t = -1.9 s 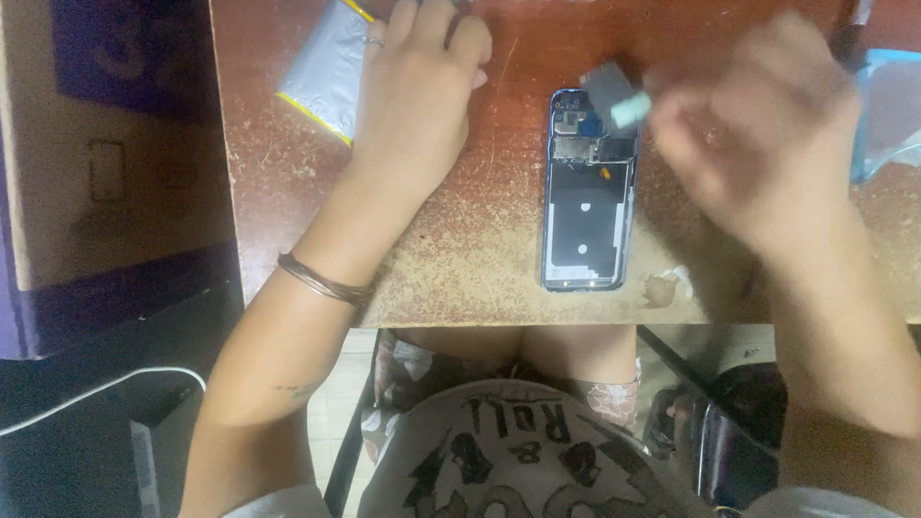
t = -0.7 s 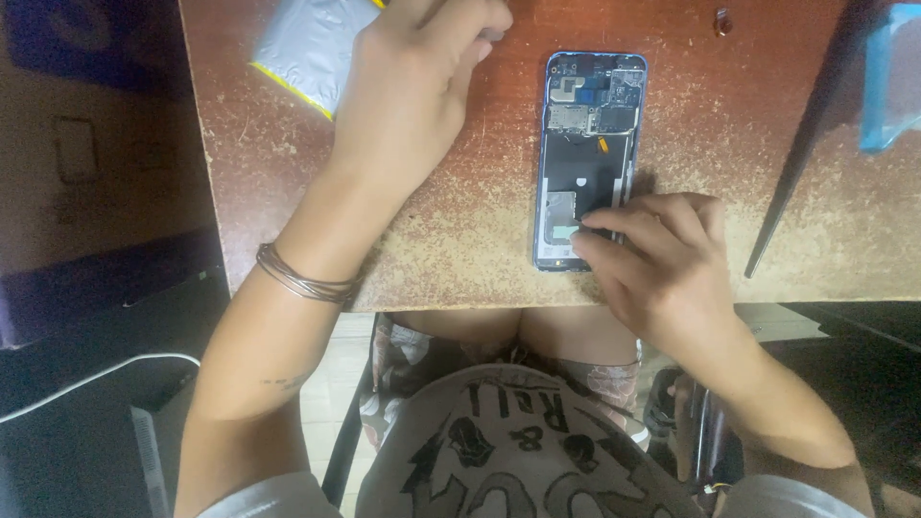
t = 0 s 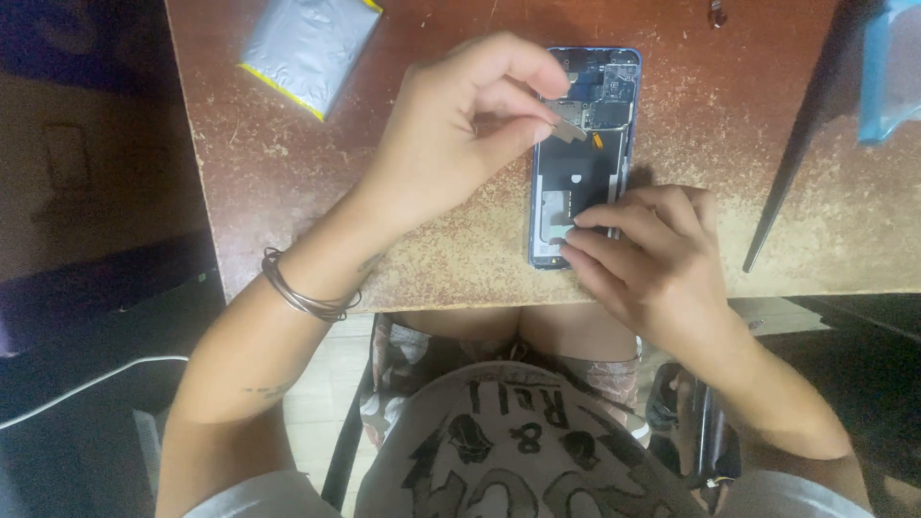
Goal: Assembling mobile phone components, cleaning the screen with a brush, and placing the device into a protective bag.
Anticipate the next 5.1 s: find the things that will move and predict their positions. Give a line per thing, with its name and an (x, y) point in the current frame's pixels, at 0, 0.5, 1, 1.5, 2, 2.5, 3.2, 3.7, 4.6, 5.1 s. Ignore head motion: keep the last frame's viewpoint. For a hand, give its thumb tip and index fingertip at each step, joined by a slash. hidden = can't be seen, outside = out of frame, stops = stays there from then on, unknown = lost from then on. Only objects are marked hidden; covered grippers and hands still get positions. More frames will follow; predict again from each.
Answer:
black phone screen: hidden hidden hidden hidden hidden hidden outside outside (582, 318) (568, 447)
small metal bracket plate: (564, 125) (611, 164) (602, 195) (591, 201) stops
left hand: (546, 129)/(555, 95) (578, 195)/(579, 155) (553, 247)/(544, 199) (552, 245)/(546, 189) (551, 247)/(548, 187) (536, 148)/(493, 96) (368, 86)/outside outside (540, 385)/(607, 311) (531, 482)/(510, 475)
right hand: (563, 244)/(575, 238) (614, 177)/(629, 168) (610, 200)/(618, 193) (599, 212)/(604, 194) (614, 209)/(616, 189) (657, 216)/(672, 203) (676, 203)/(686, 204) (702, 199)/(712, 207) (691, 333)/(656, 298) (618, 457)/(600, 436)

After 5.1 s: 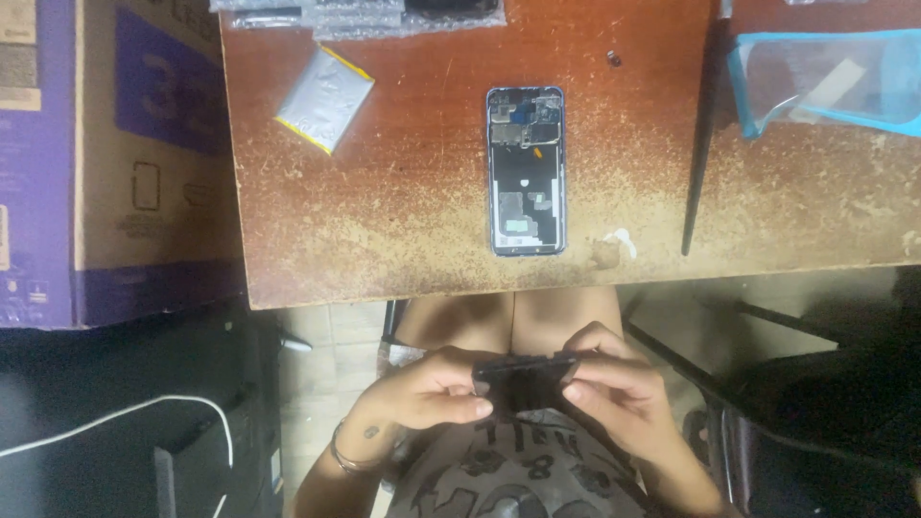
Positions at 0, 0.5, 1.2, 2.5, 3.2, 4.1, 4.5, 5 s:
black phone screen: (524, 383) (557, 248) (541, 163) (534, 162) (529, 172) stops
left hand: (491, 408)/(477, 413) (509, 281)/(525, 245) (507, 157)/(482, 168) (499, 151)/(478, 160) (498, 159)/(476, 168) (502, 167)/(498, 105) (505, 168)/(510, 85) (486, 103)/(508, 89)
right hand: (568, 389)/(553, 375) (601, 260)/(590, 256) (580, 163)/(572, 161) (569, 158)/(565, 140) (555, 183)/(558, 148) (556, 182)/(545, 118) (562, 173)/(557, 117) (724, 179)/(710, 141)

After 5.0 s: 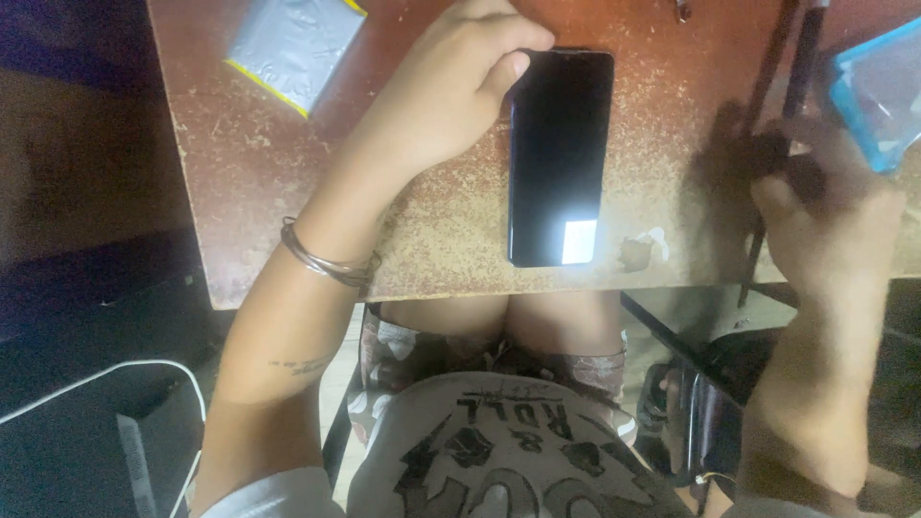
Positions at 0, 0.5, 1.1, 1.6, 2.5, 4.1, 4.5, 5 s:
blue phone chassis: (558, 158) (552, 157) (553, 162) (556, 155) (575, 162) (574, 165) (583, 162) (576, 165)
black phone screen: (558, 158) (552, 157) (553, 162) (556, 155) (575, 162) (574, 165) (583, 162) (576, 165)
long black brush with yellow bristles: (792, 101) (736, 240) (636, 148) (536, 137) (657, 158) (754, 253) (751, 272) (824, 257)
left hand: (518, 64)/(548, 46) (505, 52)/(536, 51) (496, 54)/(533, 59) (490, 50)/(525, 58) (522, 217)/(577, 6) (565, 134)/(584, 42) (579, 120)/(592, 37) (578, 120)/(583, 28)
right hand: (783, 179)/(777, 129) (839, 221)/(817, 241) (819, 122)/(755, 125) (753, 65)/(696, 126) (838, 56)/(775, 98) (817, 264)/(809, 266) (794, 289)/(748, 291) outside/(904, 182)

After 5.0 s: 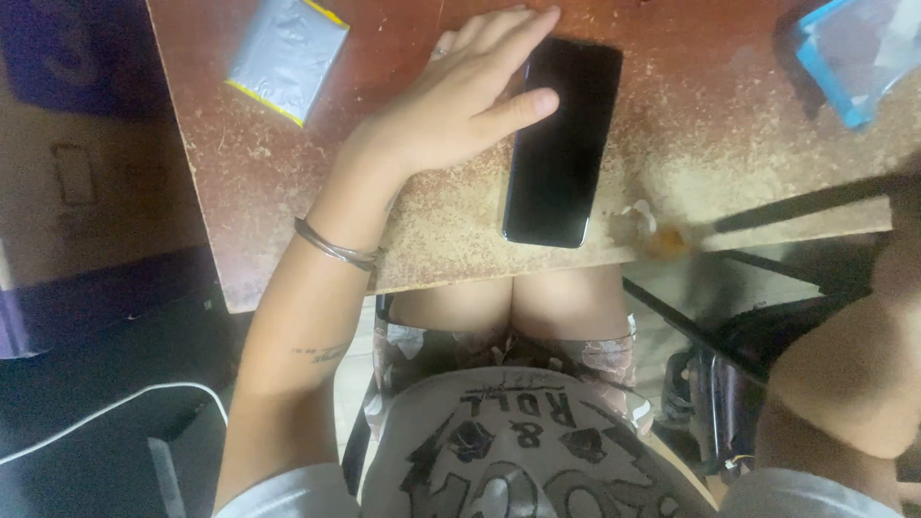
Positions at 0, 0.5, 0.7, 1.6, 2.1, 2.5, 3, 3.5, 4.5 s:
blue phone chassis: (561, 142) (601, 111) (599, 122) (554, 193) (566, 228) (637, 299) (594, 308) (590, 345) (550, 270)
black phone screen: (561, 142) (601, 111) (599, 122) (554, 193) (566, 228) (637, 299) (594, 308) (590, 345) (550, 270)
long black brush with yellow bristles: (806, 206) (744, 106) (727, 109) stops
blue and clear plastic bag: (863, 58) (863, 58) (863, 58) (912, 70) (907, 58) (744, 207) (699, 231) (678, 259) (632, 216)
left hand: (557, 98)/(556, 15) (633, 175)/(596, 18) (616, 184)/(580, 25) (534, 269)/(554, 85) (523, 309)/(585, 135) (569, 359)/(699, 212) (528, 368)/(653, 234) (555, 399)/(670, 277) (393, 238)/(445, 127)
right hand: (911, 131)/(887, 134) (738, 32)/(769, 91) (772, 50)/(808, 48) outside (861, 158)/outside (765, 322)/(862, 146) (732, 333)/(785, 179) (709, 358)/(739, 211) (624, 306)/(677, 195)

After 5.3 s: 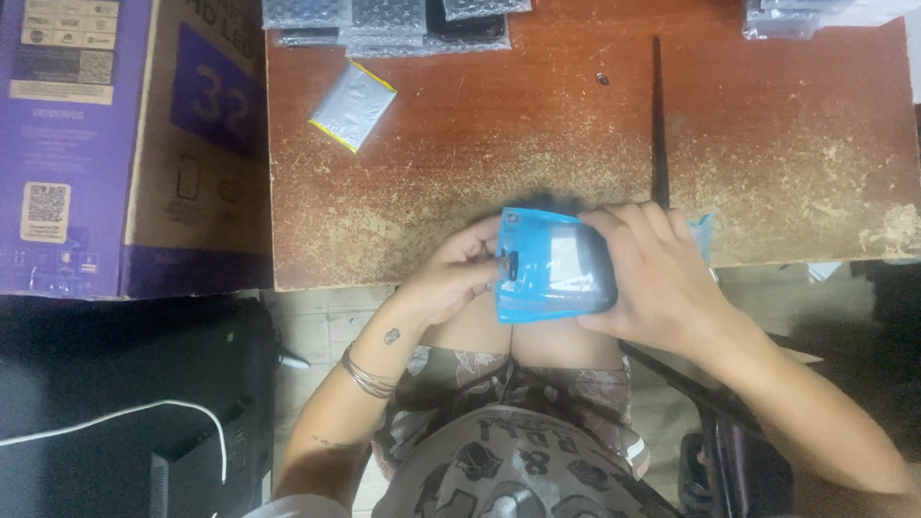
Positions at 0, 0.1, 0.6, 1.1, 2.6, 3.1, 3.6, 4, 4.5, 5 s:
blue phone chassis: (578, 266) (574, 277) (563, 281) (431, 333) (393, 291) hidden hidden hidden hidden hidden
black phone screen: (578, 266) (574, 277) (563, 281) (431, 333) (393, 291) hidden hidden hidden hidden hidden
blue and clear plastic bag: (587, 265) (584, 274) (570, 279) (416, 318) (403, 305) (472, 323) (464, 386) (455, 371) (421, 347) (424, 372)
left hand: (512, 267)/(527, 219) (509, 277)/(529, 236) (502, 278)/(512, 255) (397, 330)/(435, 244) (407, 374)/(421, 250) (482, 372)/(475, 240) (452, 440)/(477, 327) (446, 416)/(462, 314) (432, 386)/(432, 286) (422, 417)/(433, 315)
right hand: (575, 317)/(586, 218) (570, 321)/(580, 223) (553, 323)/(559, 225) (442, 343)/(434, 261) (450, 173)/(457, 173) (473, 449)/(475, 327) (499, 335)/(492, 321) (425, 169)/(429, 164) (431, 327)/(419, 321) (387, 219)/(397, 210)

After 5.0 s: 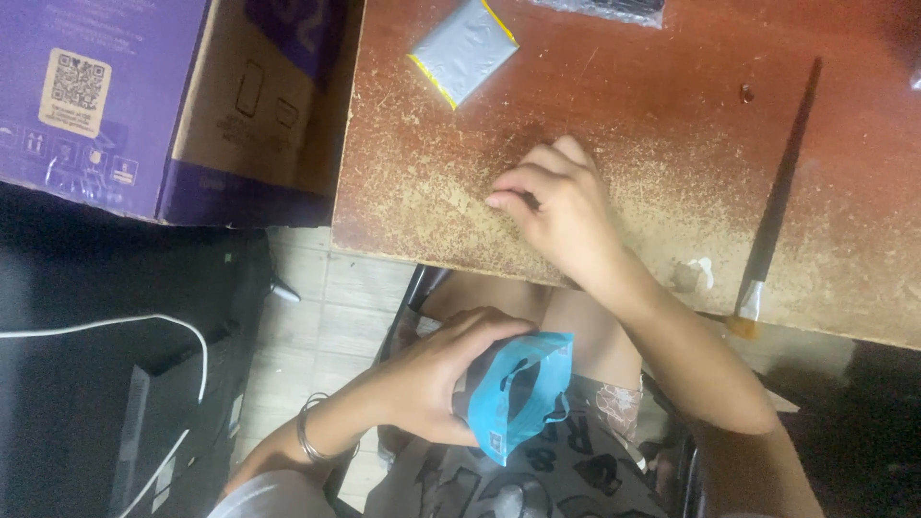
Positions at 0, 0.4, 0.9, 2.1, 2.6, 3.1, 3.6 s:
blue phone chassis: hidden hidden (547, 353) (576, 324) (567, 330) (565, 330) hidden
blue and clear plastic bag: (514, 391) (510, 372) (555, 368) (579, 343) (571, 347) (568, 346) (566, 364)
left hand: (504, 441)/(532, 329) (511, 426)/(529, 313) (558, 426)/(576, 311) (582, 404)/(592, 286) (572, 409)/(584, 289) (571, 409)/(581, 292) (589, 424)/(606, 304)
right hand: (488, 198)/(499, 190) (542, 323)/(545, 321) (729, 141)/(743, 158) (694, 40)/(705, 30) (695, 40)/(707, 48) (733, 46)/(721, 40) (641, 369)/(630, 377)

